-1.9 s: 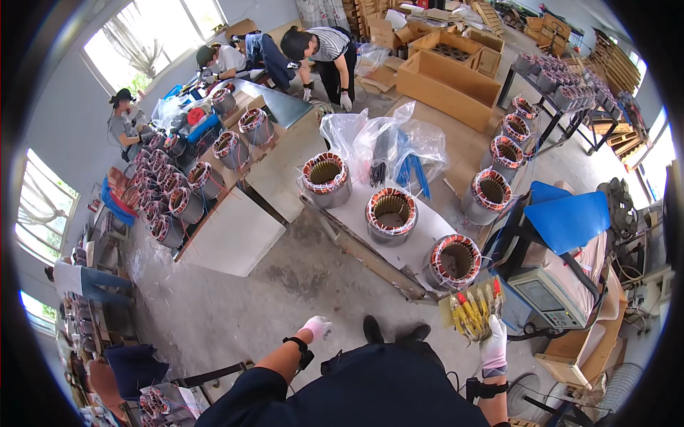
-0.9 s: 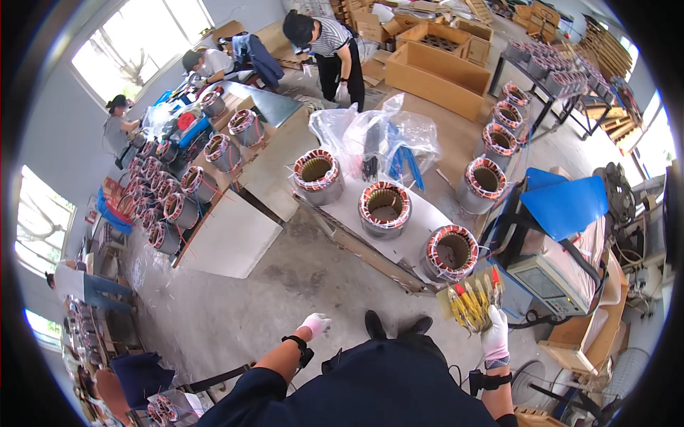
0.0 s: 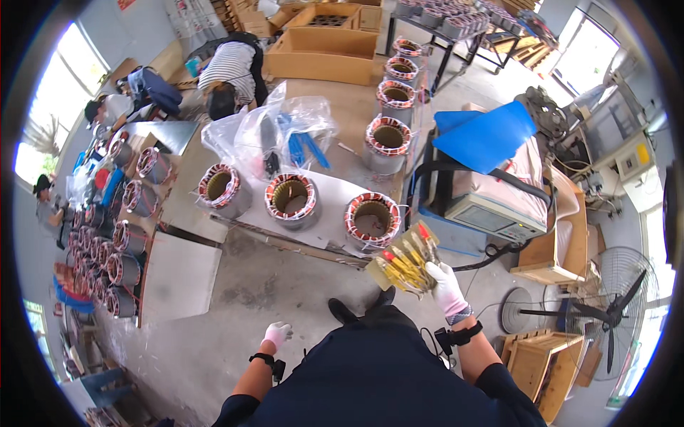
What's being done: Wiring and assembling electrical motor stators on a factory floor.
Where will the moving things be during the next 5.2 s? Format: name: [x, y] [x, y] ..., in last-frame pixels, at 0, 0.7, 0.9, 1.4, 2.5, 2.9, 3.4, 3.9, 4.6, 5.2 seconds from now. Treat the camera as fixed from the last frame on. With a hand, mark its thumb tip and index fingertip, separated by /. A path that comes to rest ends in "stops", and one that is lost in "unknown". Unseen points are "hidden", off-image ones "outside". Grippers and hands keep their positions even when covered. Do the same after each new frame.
test board with yellow and red clips: [405, 260] [405, 263] [404, 261] [419, 263] stops
left hand: [289, 326]/[292, 327] [289, 326]/[292, 327] [288, 325]/[291, 327] [298, 322]/[298, 325] [297, 323]/[299, 327] [298, 323]/[299, 327] [297, 323]/[300, 326] [297, 322]/[300, 327] [296, 322]/[299, 327] [318, 304]/[317, 301]

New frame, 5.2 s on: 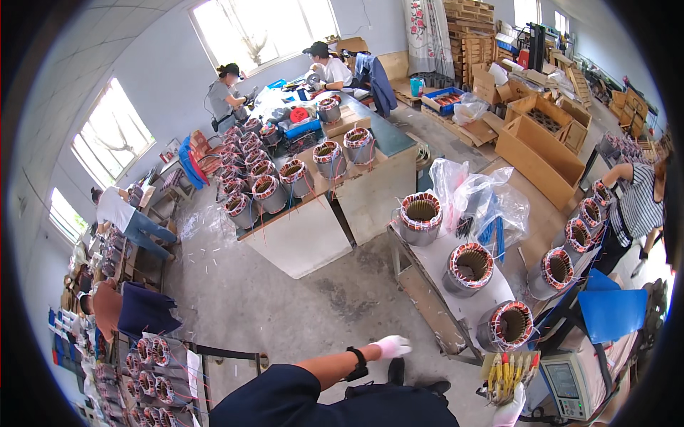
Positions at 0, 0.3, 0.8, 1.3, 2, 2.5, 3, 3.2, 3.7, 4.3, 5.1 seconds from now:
test board with yellow and red clips: [510, 375] [506, 373] [494, 358] [487, 368] [495, 421] [501, 418] [509, 401] [502, 379] [473, 339] [469, 334] [461, 344]
black clamp on thick cable: hidden hidden hidden hidden [505, 374] [484, 393] [444, 324] [450, 305] [468, 268] stops
left hand: [409, 354]/[408, 351] [485, 370]/[487, 373] [476, 350]/[486, 350] [477, 374]/[484, 369] [495, 351]/[493, 351] [468, 365]/[471, 364] [447, 294]/[445, 299] [447, 296]/[445, 300] [468, 275]/[468, 273] [474, 288]/[476, 284] [463, 314]/[467, 315]
right hand: [520, 383]/[513, 376] [516, 383]/[506, 377] [506, 375]/[504, 361] [478, 386]/[487, 381] outside/[493, 425] outside/[500, 419] [505, 425]/[511, 400] [500, 400]/[505, 380] [467, 355]/[475, 346] [474, 350]/[478, 344] [490, 343]/[488, 337]

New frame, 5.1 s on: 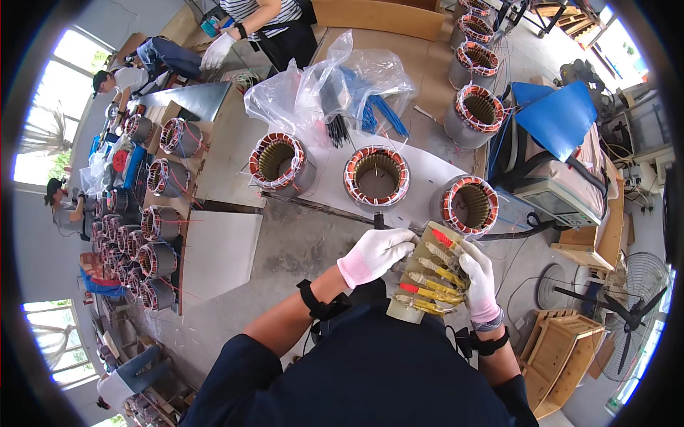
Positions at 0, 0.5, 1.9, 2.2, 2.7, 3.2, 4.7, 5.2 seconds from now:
test board with yellow and red clips: [431, 273] [425, 271] [416, 250] [416, 249] [418, 243] [426, 236] [427, 225] [427, 228]
left hand: [409, 247]/[414, 242] [421, 243]/[429, 237] [389, 227]/[396, 224] [389, 230]/[397, 225] [391, 263]/[395, 262] [397, 258]/[406, 257] [384, 225]/[387, 218] [397, 247]/[404, 235]
right hand: [463, 256]/[454, 242] [457, 253]/[448, 239] [435, 257]/[452, 216] [434, 256]/[451, 216] [436, 249]/[455, 212] [417, 290]/[412, 284] [427, 250]/[430, 226] [425, 260]/[416, 249]

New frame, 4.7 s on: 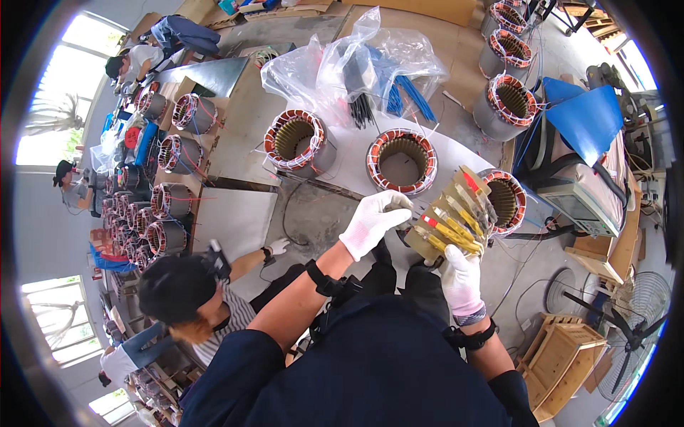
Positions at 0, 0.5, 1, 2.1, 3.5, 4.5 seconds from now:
left hand: [407, 214]/[411, 207] [419, 239]/[427, 227] [410, 239]/[423, 233] [413, 208]/[418, 202] [416, 141]/[421, 143] [449, 156]/[451, 153]
right hand: [450, 246]/[455, 219] [447, 255]/[438, 243] [475, 239]/[499, 220] [476, 226]/[473, 204] [480, 217]/[478, 200] [478, 212]/[474, 194]

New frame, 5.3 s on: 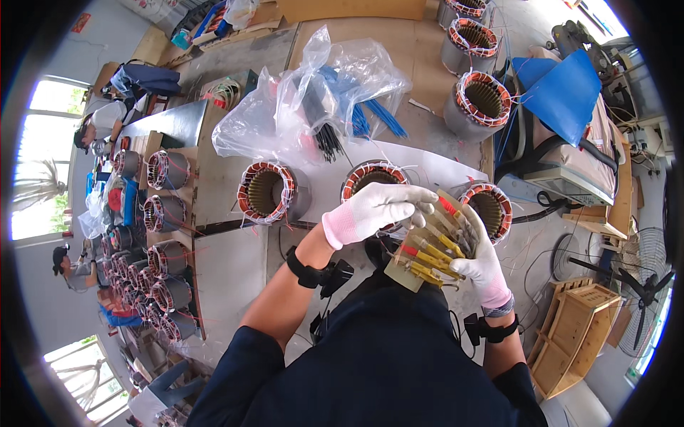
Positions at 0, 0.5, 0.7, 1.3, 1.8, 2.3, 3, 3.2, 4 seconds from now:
left hand: [410, 210]/[430, 201] [408, 184]/[417, 182] [411, 184]/[419, 182] [400, 200]/[411, 177] [373, 255]/[373, 257] [387, 268]/[391, 265] [400, 273]/[407, 275] [402, 273]/[410, 274] [373, 166]/[390, 166]
right hand: [456, 265]/[462, 207] [452, 258]/[463, 209] [451, 259]/[463, 208] [441, 264]/[454, 210] [436, 262]/[453, 209] [436, 265]/[454, 212] [458, 286]/[483, 257] [436, 302]/[429, 299] [446, 258]/[441, 233]

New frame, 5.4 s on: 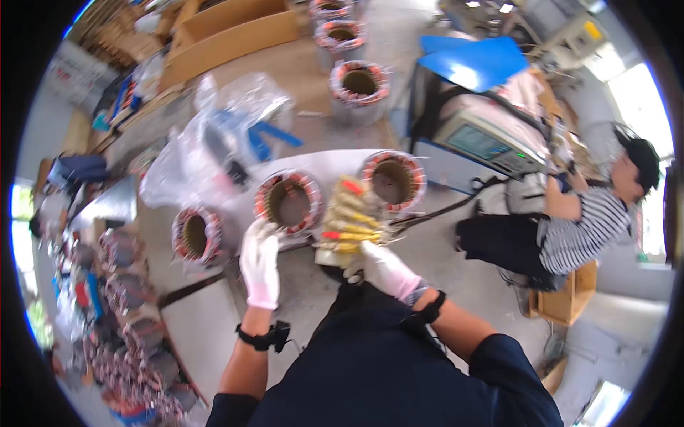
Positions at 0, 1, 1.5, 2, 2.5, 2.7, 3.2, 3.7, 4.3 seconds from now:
left hand: [271, 239]/[265, 220] [298, 310]/[301, 304] [286, 364]/[287, 361] [300, 348]/[301, 345] [299, 334]/[300, 332] [292, 319]/[293, 318] [281, 275]/[282, 275] [211, 250]/[202, 241] [241, 265]/[227, 251]
right hand: [364, 242]/[348, 257] [455, 220]/[460, 217] [470, 191]/[476, 182] [473, 190]/[476, 180] [421, 257]/[426, 252] [409, 278]/[412, 272] [437, 271]/[436, 265] [431, 253]/[427, 248] [443, 246]/[442, 247]

